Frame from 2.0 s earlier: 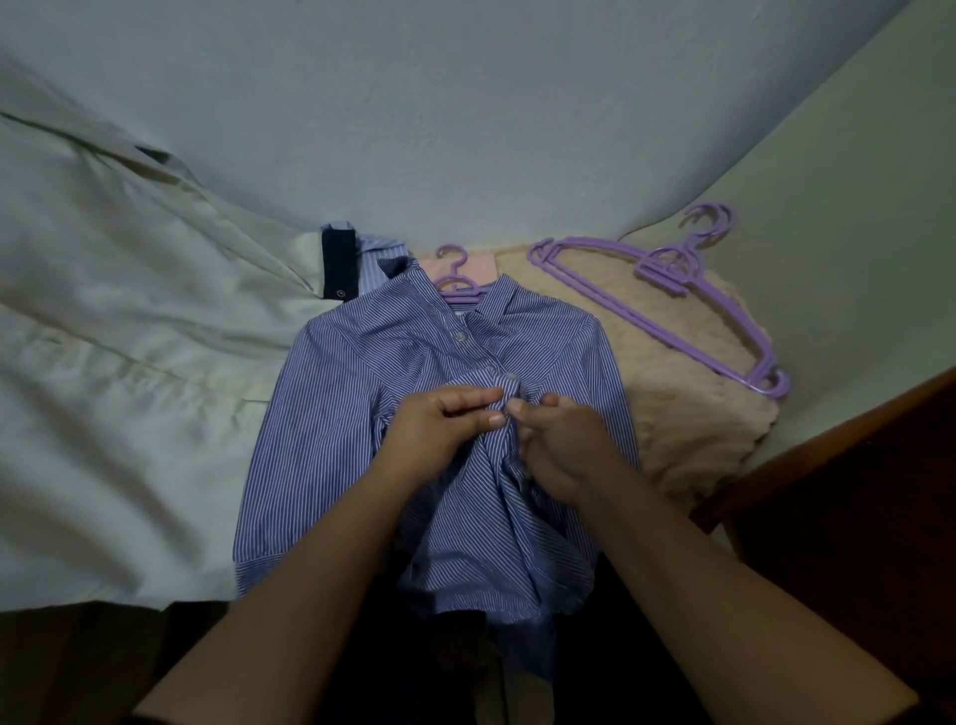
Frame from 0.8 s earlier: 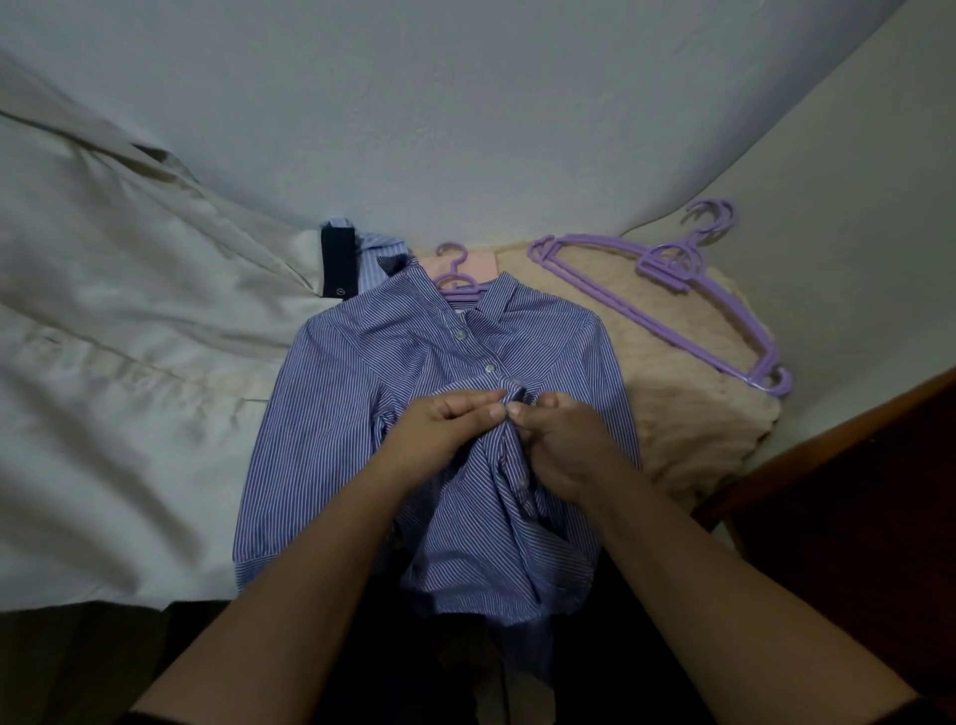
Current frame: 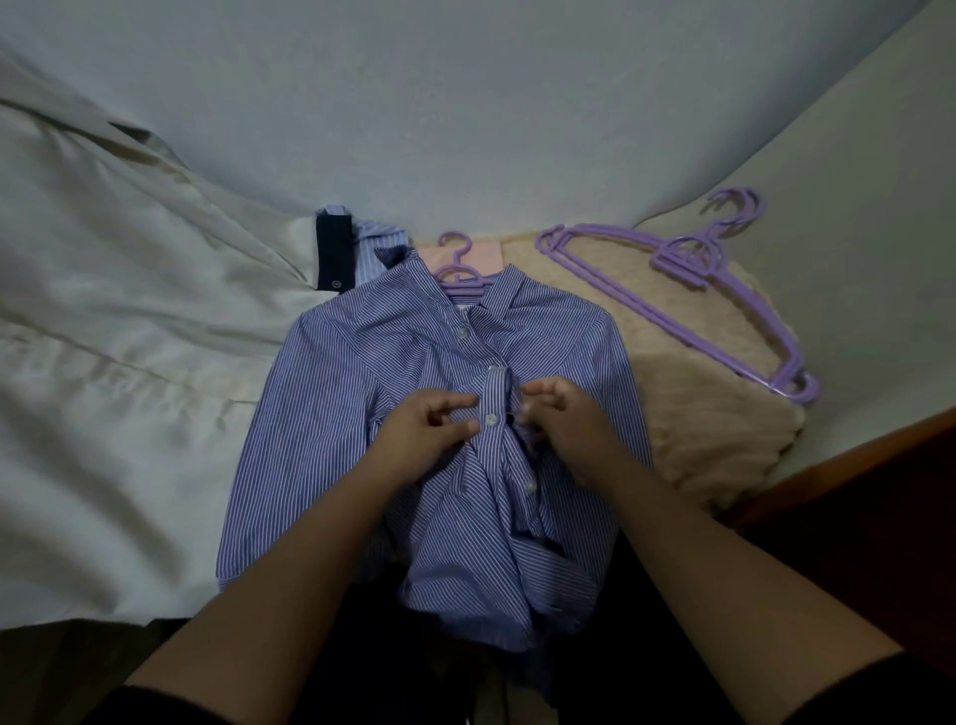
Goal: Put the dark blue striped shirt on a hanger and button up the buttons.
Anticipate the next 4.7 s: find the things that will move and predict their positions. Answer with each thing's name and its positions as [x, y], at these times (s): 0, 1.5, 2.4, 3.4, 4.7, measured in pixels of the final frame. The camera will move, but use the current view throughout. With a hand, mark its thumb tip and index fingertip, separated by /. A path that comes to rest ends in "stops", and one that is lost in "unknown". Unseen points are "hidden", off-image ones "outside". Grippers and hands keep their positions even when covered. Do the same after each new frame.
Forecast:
dark blue striped shirt: [453, 456] [473, 411] [457, 444] [461, 435] [451, 454]
purple plastic hanger: [462, 280] [456, 248] [454, 280] stops
left hand: [477, 422]/[478, 399] [404, 315]/[410, 289] [407, 432]/[399, 470] [449, 431]/[444, 420] [467, 404]/[468, 372]
right hand: [523, 409]/[521, 393] [641, 290]/[646, 279] [521, 445]/[541, 394] [497, 399]/[486, 391] [490, 403]/[480, 386]

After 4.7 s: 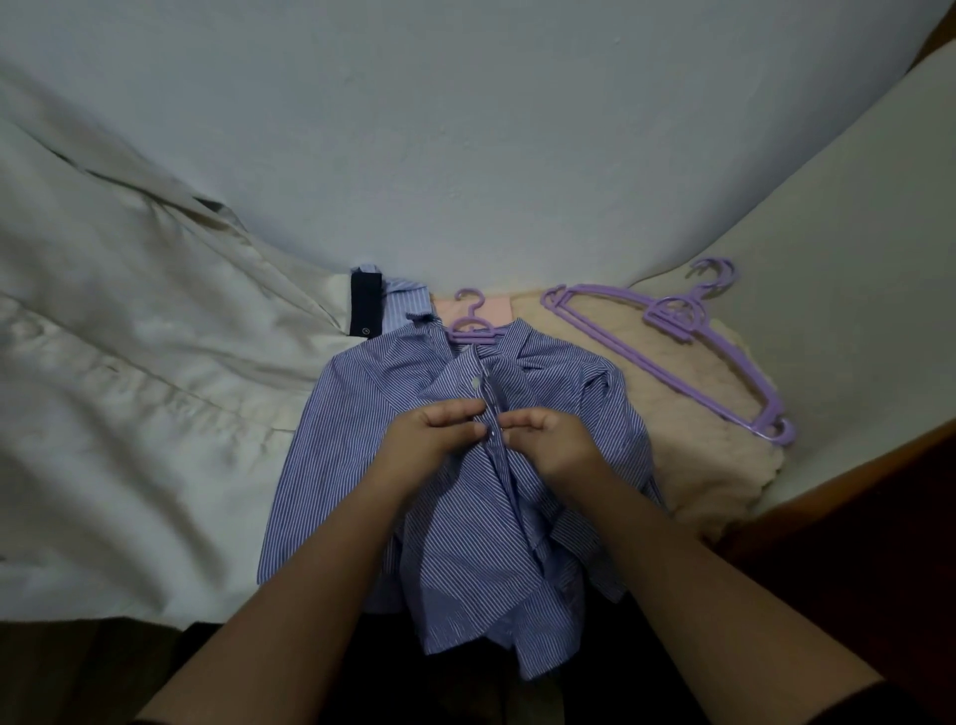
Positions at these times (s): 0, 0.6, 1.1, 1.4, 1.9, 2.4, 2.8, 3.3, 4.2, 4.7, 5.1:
dark blue striped shirt: [466, 478] [467, 475] [466, 479] [467, 479] [464, 479] [463, 480] [462, 482] [464, 484] [470, 439] [475, 451] [475, 427]
purple plastic hanger: [472, 330] [472, 330] [472, 330] [472, 330] [472, 330] [472, 330] [472, 330] [472, 330] [472, 318] [473, 332] [478, 292]
left hand: [481, 434]/[483, 406] [495, 438]/[485, 428] [502, 437]/[505, 420] [502, 438]/[500, 410] [483, 437]/[481, 409] [484, 439]/[480, 419] [484, 444]/[482, 418] [482, 449]/[485, 433] [432, 278]/[434, 297] [446, 331]/[429, 313] [438, 299]/[441, 279]
right hand: [501, 434]/[492, 420] [499, 439]/[491, 429] [511, 434]/[501, 425] [506, 429]/[490, 425] [493, 423]/[485, 422] [491, 416]/[481, 423] [486, 424]/[481, 425] [490, 437]/[488, 430] [485, 323]/[491, 299] [473, 349]/[481, 303] [477, 316]/[500, 219]

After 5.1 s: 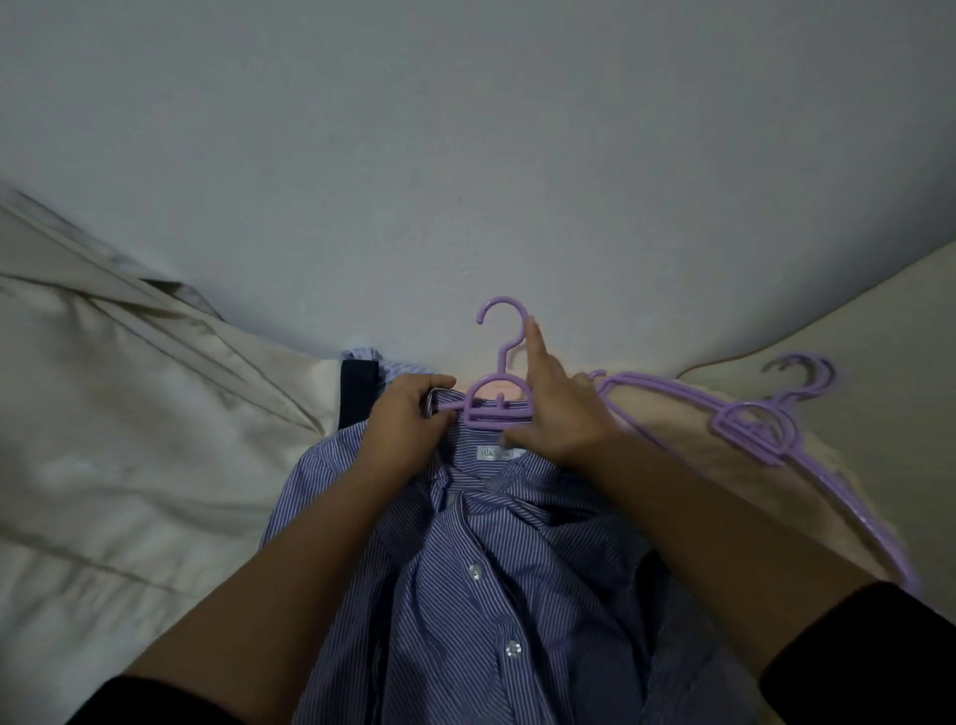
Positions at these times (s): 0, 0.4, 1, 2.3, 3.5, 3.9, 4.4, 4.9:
dark blue striped shirt: [493, 605] [527, 598] outside hidden hidden hidden hidden hidden
purple plastic hanger: [499, 407] [549, 308] hidden hidden hidden hidden hidden hidden
left hand: [446, 410]/[450, 380] [442, 303]/[447, 246] unknown
right hand: [497, 436]/[530, 311] [530, 246]/outside unknown

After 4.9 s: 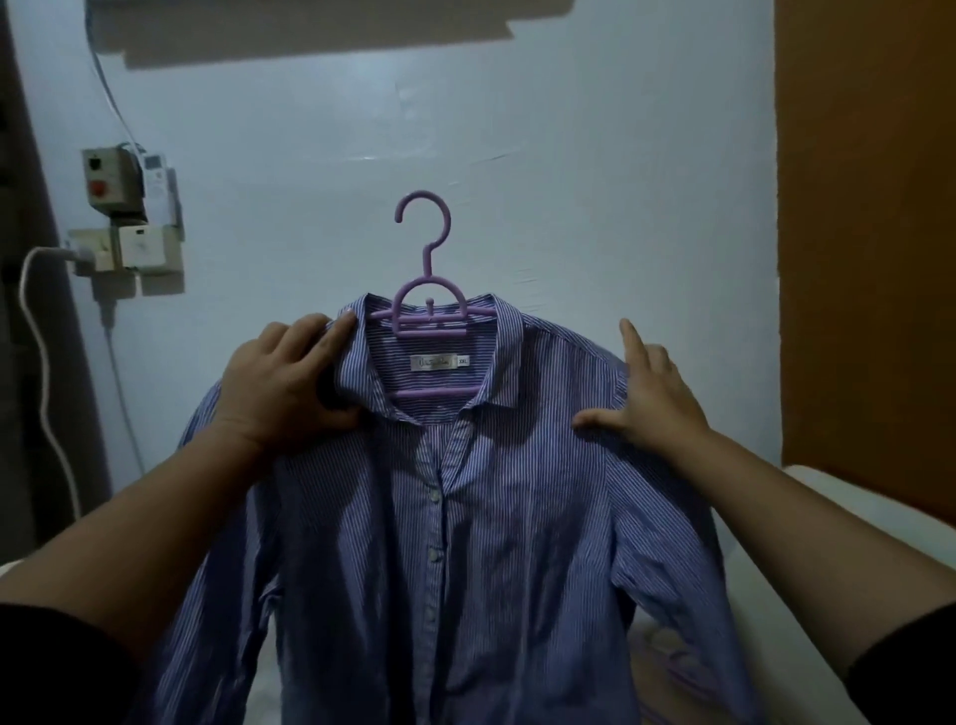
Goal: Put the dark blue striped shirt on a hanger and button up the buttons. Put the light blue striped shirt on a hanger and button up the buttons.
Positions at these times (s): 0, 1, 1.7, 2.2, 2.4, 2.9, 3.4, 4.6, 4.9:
dark blue striped shirt: [448, 546] [254, 615] [164, 684] [169, 682] [174, 668] stops
purple plastic hanger: [430, 315] [189, 418] [55, 530] [43, 532] [43, 532] [43, 532] hidden hidden hidden
light blue striped shirt: hidden hidden hidden hidden hidden [446, 686] [446, 686] [484, 677] [492, 677]
left hand: [359, 404]/[347, 318] [158, 507]/[112, 433] [61, 569]/outside [85, 568]/[1, 530] [138, 566]/[94, 522] [339, 616]/[317, 565] [444, 706]/[429, 657] outside/[449, 668] [489, 724]/[472, 659]
right hand: [569, 420]/[623, 317] [263, 488]/[285, 434] [121, 585]/[152, 530] [130, 576]/[163, 517] [162, 573]/[194, 517] [350, 611]/[369, 558] [461, 702]/[473, 662] [535, 714]/[546, 724] [521, 716]/[531, 717]

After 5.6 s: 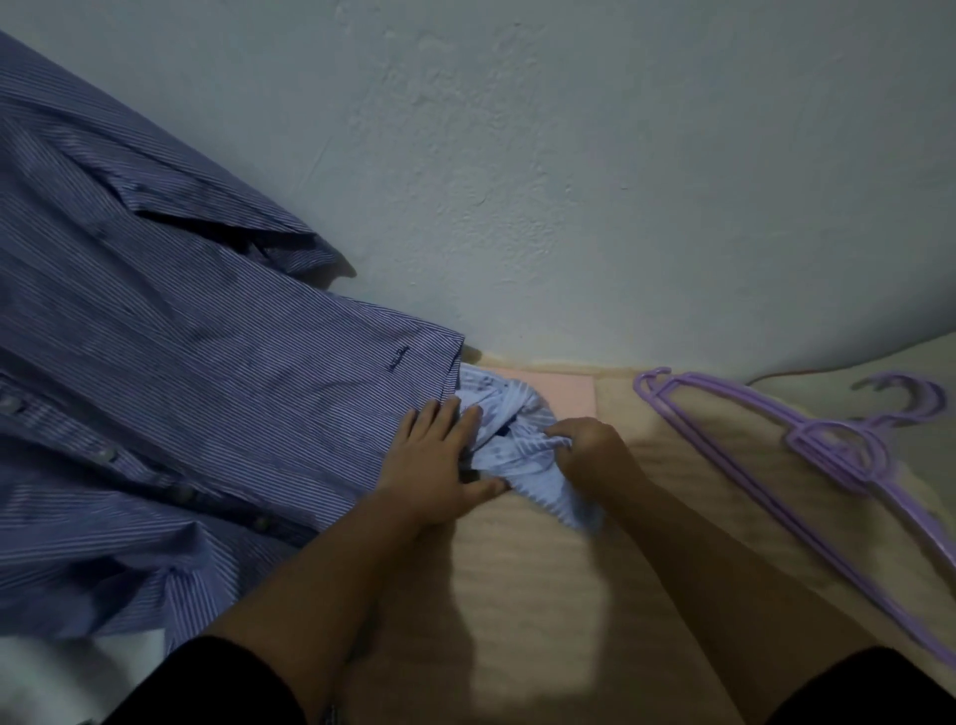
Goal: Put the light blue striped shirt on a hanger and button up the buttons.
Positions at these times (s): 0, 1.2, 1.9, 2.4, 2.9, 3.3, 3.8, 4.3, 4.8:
light blue striped shirt: [523, 441] [597, 485] [657, 455] hidden hidden hidden hidden hidden [623, 659]
left hand: [508, 478]/[477, 395] [550, 445]/[547, 426] [505, 271]/[585, 244] unknown
right hand: [561, 454]/[549, 452] [644, 446]/[646, 463] [814, 359]/[740, 313] unknown

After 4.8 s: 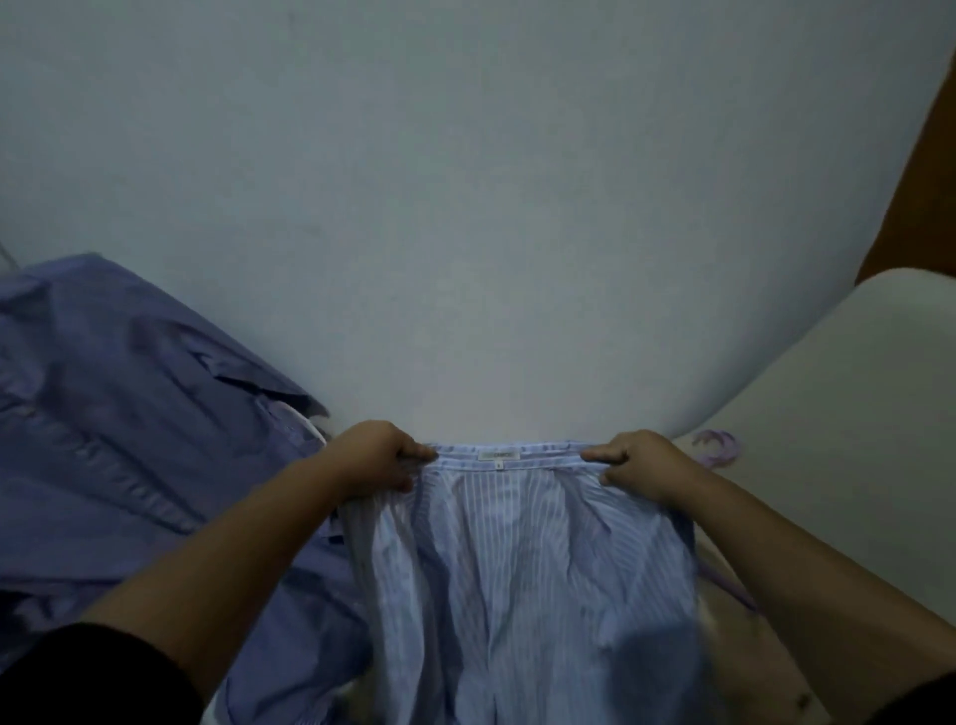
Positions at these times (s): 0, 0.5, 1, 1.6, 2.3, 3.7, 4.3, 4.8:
light blue striped shirt: [523, 590] [511, 584] [526, 596] [549, 629] [549, 629] [517, 652] [502, 635] [504, 632]
purple plastic hanger: [714, 561] [714, 561] [714, 561] [684, 509] [683, 495] [525, 523] [499, 505] [495, 541]
left hand: [408, 483]/[433, 448] [456, 516]/[449, 497] [471, 516]/[461, 499] [583, 562]/[555, 502] [564, 560]/[534, 504] [453, 531]/[444, 487] [467, 522]/[453, 475] [497, 521]/[479, 462]
right hand: [602, 481]/[588, 453] [548, 524]/[552, 493] [568, 523]/[573, 499] [690, 562]/[724, 509] [684, 557]/[728, 514] [564, 570]/[563, 502] [532, 556]/[537, 489] [527, 544]/[541, 526]

